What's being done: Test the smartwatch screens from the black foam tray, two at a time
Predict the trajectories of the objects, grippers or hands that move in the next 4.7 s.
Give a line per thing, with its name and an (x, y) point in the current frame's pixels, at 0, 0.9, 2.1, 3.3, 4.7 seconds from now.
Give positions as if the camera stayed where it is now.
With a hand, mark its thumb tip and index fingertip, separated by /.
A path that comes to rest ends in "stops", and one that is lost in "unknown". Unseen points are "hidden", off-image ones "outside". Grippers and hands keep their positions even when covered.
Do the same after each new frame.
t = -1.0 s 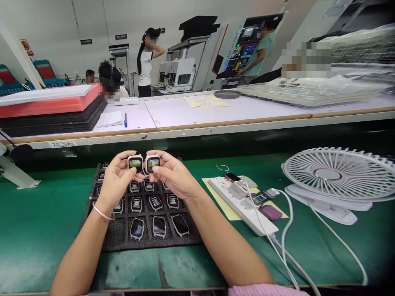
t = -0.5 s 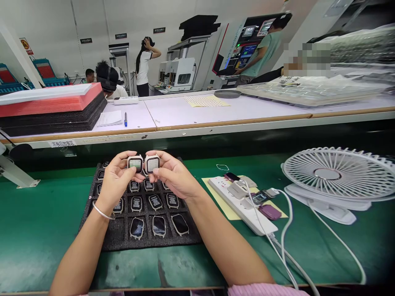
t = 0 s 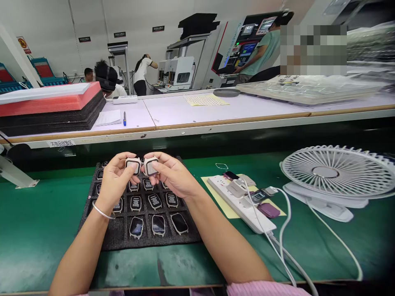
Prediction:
left hand: (138, 163)/(134, 157) (135, 160)/(134, 155) (141, 168)/(133, 153) (139, 169)/(134, 150) (139, 167)/(133, 149)
right hand: (150, 163)/(145, 158) (149, 170)/(144, 155) (148, 170)/(145, 154) (150, 173)/(147, 153) (150, 169)/(148, 153)

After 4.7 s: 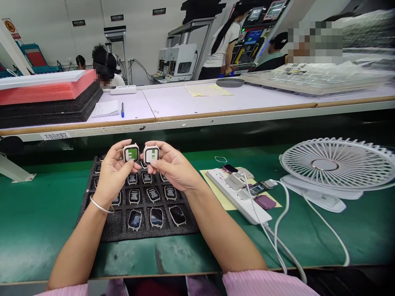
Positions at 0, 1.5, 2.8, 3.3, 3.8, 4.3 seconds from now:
right hand: (149, 162)/(146, 145) (148, 162)/(149, 148) (151, 161)/(147, 140) (149, 162)/(150, 144) (153, 152)/(150, 146) (156, 154)/(150, 145)

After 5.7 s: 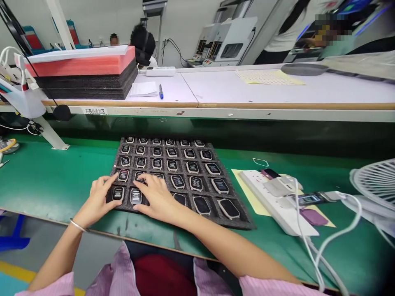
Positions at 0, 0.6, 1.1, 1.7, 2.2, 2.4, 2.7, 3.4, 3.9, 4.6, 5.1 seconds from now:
silver square smartwatch: hidden (162, 197) (170, 141) (172, 134) (168, 134) (169, 134) (171, 133) (173, 133) stops
silver square smartwatch: (180, 200) (184, 205) (179, 140) (193, 131) (189, 133) (190, 134) (191, 134) (195, 133) stops
left hand: (118, 198)/(119, 177) (162, 201)/(157, 195) (175, 135)/(173, 138) (177, 138)/(173, 123) (176, 138)/(169, 125) (177, 138)/(171, 126) (181, 139)/(173, 125) (182, 137)/(175, 126) stops
right hand: (136, 205)/(133, 184) (182, 204)/(184, 204) (183, 139)/(175, 135) (199, 134)/(188, 121) (200, 132)/(183, 122) (201, 132)/(183, 123) (205, 132)/(185, 123) (210, 132)/(187, 122) stops

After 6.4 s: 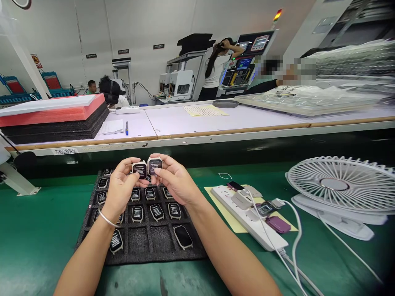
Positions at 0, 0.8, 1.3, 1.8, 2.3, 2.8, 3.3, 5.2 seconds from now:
silver square smartwatch: (139, 170) (139, 170) (141, 171) (140, 170) (141, 172) (141, 172) (141, 171) (112, 188)
silver square smartwatch: (155, 167) (155, 167) (158, 169) (156, 169) (158, 169) (157, 170) (156, 170) (241, 276)
left hand: (142, 172)/(140, 162) (143, 173)/(139, 162) (139, 166)/(140, 162) (138, 170)/(139, 162) (140, 171)/(141, 162) (140, 170)/(140, 162) (141, 171)/(141, 162) (120, 205)/(113, 163)
right hand: (152, 169)/(150, 157) (153, 173)/(149, 157) (157, 162)/(152, 160) (151, 174)/(150, 160) (154, 170)/(151, 160) (154, 173)/(151, 161) (155, 172)/(151, 161) (255, 274)/(191, 209)

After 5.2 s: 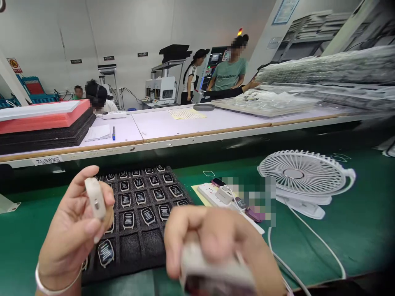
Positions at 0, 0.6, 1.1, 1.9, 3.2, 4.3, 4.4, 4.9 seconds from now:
silver square smartwatch: (95, 198) (121, 174) (122, 171) (125, 172) (125, 174) (131, 176) stops
silver square smartwatch: (216, 273) (145, 168) (145, 169) (143, 170) (142, 170) (146, 171) stops
left hand: (103, 215)/(96, 171) (133, 180)/(121, 160) (124, 171)/(120, 159) (126, 176)/(122, 159) (131, 180)/(125, 162) (131, 178)/(130, 165) stops
right hand: (227, 269)/(172, 212) (148, 159)/(141, 157) (148, 160)/(141, 158) (147, 164)/(140, 160) (144, 181)/(138, 160) (141, 175)/(140, 163) stops

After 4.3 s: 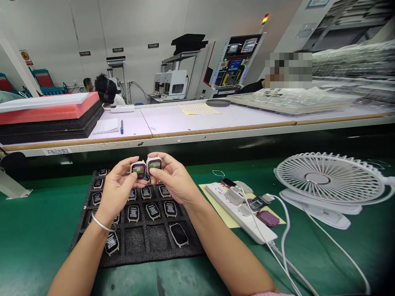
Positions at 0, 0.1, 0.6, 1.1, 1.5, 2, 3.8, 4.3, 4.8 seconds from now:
silver square smartwatch: (138, 170) (138, 169) (138, 169) (130, 125) (125, 91) (134, 141) (140, 174) hidden hidden
silver square smartwatch: (154, 166) (154, 166) (153, 166) (151, 121) (154, 82) (158, 137) (157, 170) hidden hidden
left hand: (139, 172)/(138, 159) (139, 172)/(138, 158) (137, 174)/(137, 158) (130, 133)/(128, 108) (137, 104)/(123, 69) (144, 150)/(132, 124) (144, 177)/(141, 161) unknown
right hand: (149, 169)/(148, 157) (149, 171)/(148, 157) (150, 171)/(147, 157) (156, 106)/(148, 107) (156, 97)/(149, 66) (159, 151)/(151, 124) (157, 175)/(152, 160) unknown

